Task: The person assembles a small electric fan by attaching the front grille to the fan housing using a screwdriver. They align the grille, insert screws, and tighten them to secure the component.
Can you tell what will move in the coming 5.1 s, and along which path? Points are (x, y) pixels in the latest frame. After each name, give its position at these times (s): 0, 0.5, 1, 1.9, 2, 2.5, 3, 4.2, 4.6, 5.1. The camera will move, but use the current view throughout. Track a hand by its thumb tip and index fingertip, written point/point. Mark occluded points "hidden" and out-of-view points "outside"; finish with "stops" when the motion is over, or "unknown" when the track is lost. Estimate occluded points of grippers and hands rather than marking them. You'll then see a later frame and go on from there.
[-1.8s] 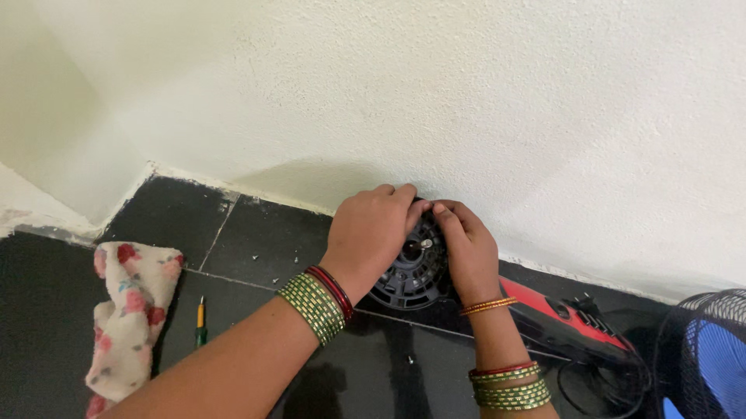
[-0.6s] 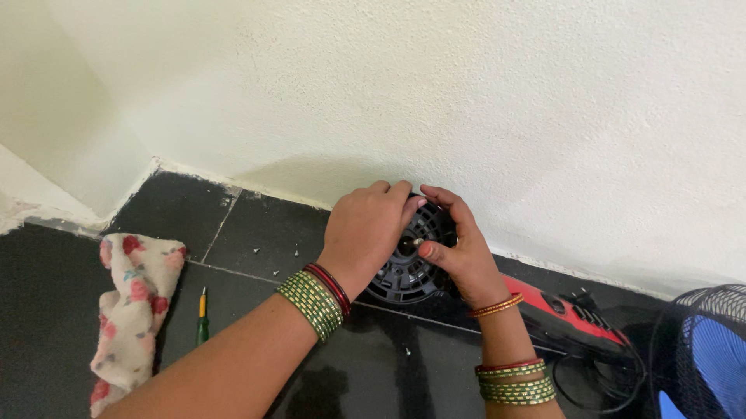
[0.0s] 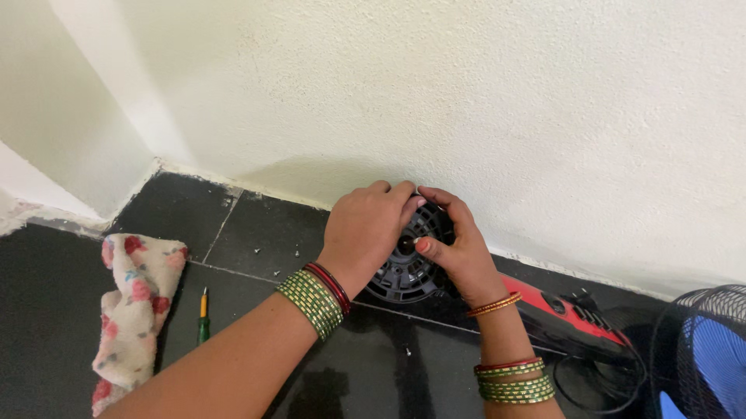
left hand: (421, 200)/(406, 196) (406, 199)/(410, 195) (423, 201)/(413, 193) (441, 208)/(413, 195) (442, 209)/(412, 195) (447, 228)/(418, 194) (437, 227)/(418, 191) (426, 224)/(422, 196) stops
right hand: (419, 247)/(426, 191) (421, 241)/(427, 190) (419, 241)/(425, 188) (419, 241)/(425, 188) (421, 241)/(426, 186) (422, 238)/(429, 184) (411, 243)/(429, 184) (434, 289)/(433, 285) (410, 363)/(405, 328) (404, 366)/(419, 351)

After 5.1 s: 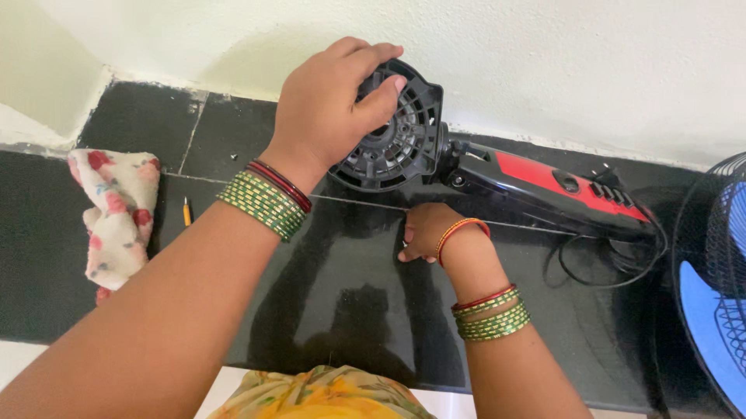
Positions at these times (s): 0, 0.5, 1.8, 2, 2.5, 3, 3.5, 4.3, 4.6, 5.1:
small silver screw: (404, 243) hidden (381, 162) (381, 166) (381, 170) hidden hidden hidden hidden hidden
left hand: (399, 85)/(396, 53) (402, 89)/(397, 54) (403, 99)/(390, 62) (404, 99)/(389, 62) (406, 99)/(391, 60) (404, 97)/(389, 60) (404, 97)/(391, 58) (402, 93)/(390, 62) stops
right hand: (403, 261)/(418, 247) (396, 250)/(423, 254) (390, 173)/(395, 165) (387, 176)/(396, 169) (384, 179)/(393, 174) (379, 171)/(396, 176) (373, 172)/(390, 172) (378, 158)/(393, 175) (384, 159)/(390, 165) (385, 163)/(386, 171)

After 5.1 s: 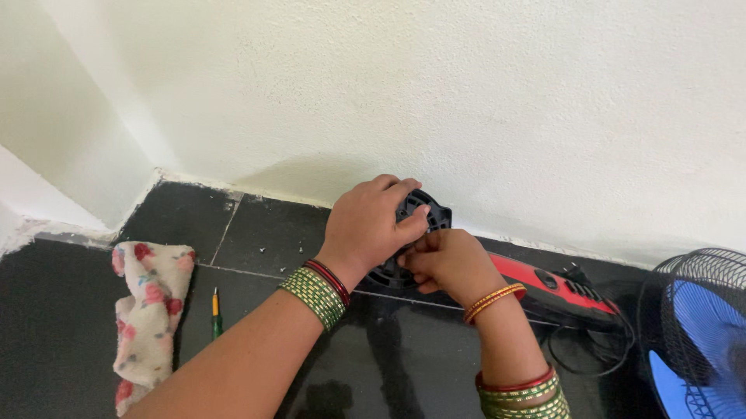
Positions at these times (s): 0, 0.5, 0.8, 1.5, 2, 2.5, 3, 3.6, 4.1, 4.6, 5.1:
left hand: (424, 211)/(413, 184) (425, 211)/(415, 185) (425, 210)/(413, 184) (425, 200)/(412, 181) (424, 198)/(414, 181) (422, 205)/(415, 185) (422, 203)/(415, 183) (418, 190)/(407, 178) (418, 198)/(413, 179) (419, 198)/(412, 180) (420, 204)/(411, 182)
right hand: (408, 259)/(408, 265) (414, 264)/(411, 268) (414, 265)/(411, 269) (411, 286)/(402, 279) (406, 291)/(405, 285) (404, 285)/(403, 285) (402, 283)/(405, 279) (405, 281)/(399, 275) (404, 277)/(401, 277) (405, 281)/(404, 278) (354, 332)/(350, 319)

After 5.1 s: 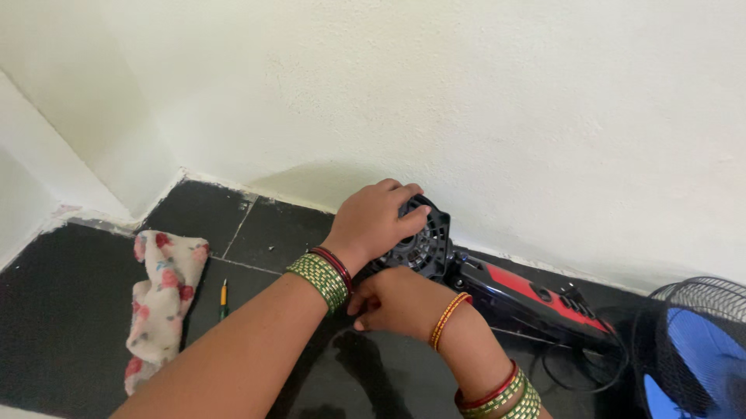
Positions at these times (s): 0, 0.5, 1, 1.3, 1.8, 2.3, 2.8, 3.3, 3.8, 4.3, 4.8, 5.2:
green and yellow screwdriver: (223, 304) (223, 304) hidden hidden hidden (333, 320) (394, 309) (463, 271) (442, 257) (431, 257) (423, 255) (424, 255)
left hand: (426, 213)/(419, 192) (425, 234)/(414, 194) (422, 219)/(410, 186) (423, 218)/(410, 184) (425, 219)/(415, 188) (424, 215)/(419, 190) (421, 206)/(419, 187) stops
right hand: (357, 328)/(354, 317) (286, 315)/(291, 304) (242, 316)/(250, 307) (232, 316)/(241, 307) (278, 313)/(285, 308) (328, 312)/(332, 308) (373, 313)/(361, 307) (415, 268)/(412, 257) (424, 263)/(417, 254) stops

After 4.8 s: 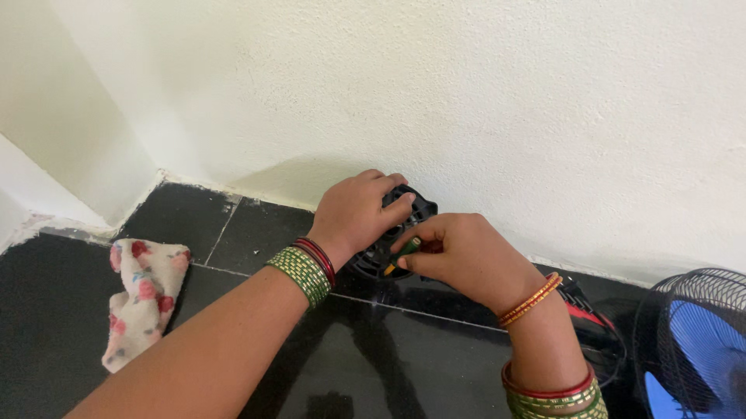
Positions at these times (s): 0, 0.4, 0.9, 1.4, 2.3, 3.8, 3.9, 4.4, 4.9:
right hand: (405, 262)/(400, 254) (410, 261)/(405, 251) (401, 262)/(398, 251) (394, 270)/(387, 262) (401, 263)/(392, 251) (392, 274)/(381, 267) (394, 276)/(383, 268) (394, 278)/(384, 271) (408, 270)/(394, 263)

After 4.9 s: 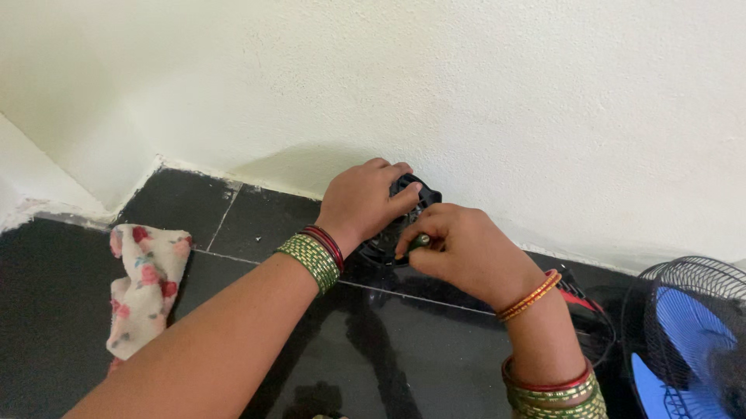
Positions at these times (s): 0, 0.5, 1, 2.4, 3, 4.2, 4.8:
green and yellow screwdriver: (415, 244) (410, 247) (409, 247) (413, 259) (418, 256) (407, 265) (451, 209)
right hand: (416, 257)/(402, 250) (407, 262)/(394, 252) (409, 259)/(395, 252) (414, 262)/(425, 259) (422, 264)/(423, 261) (406, 273)/(392, 258) (442, 207)/(444, 205)

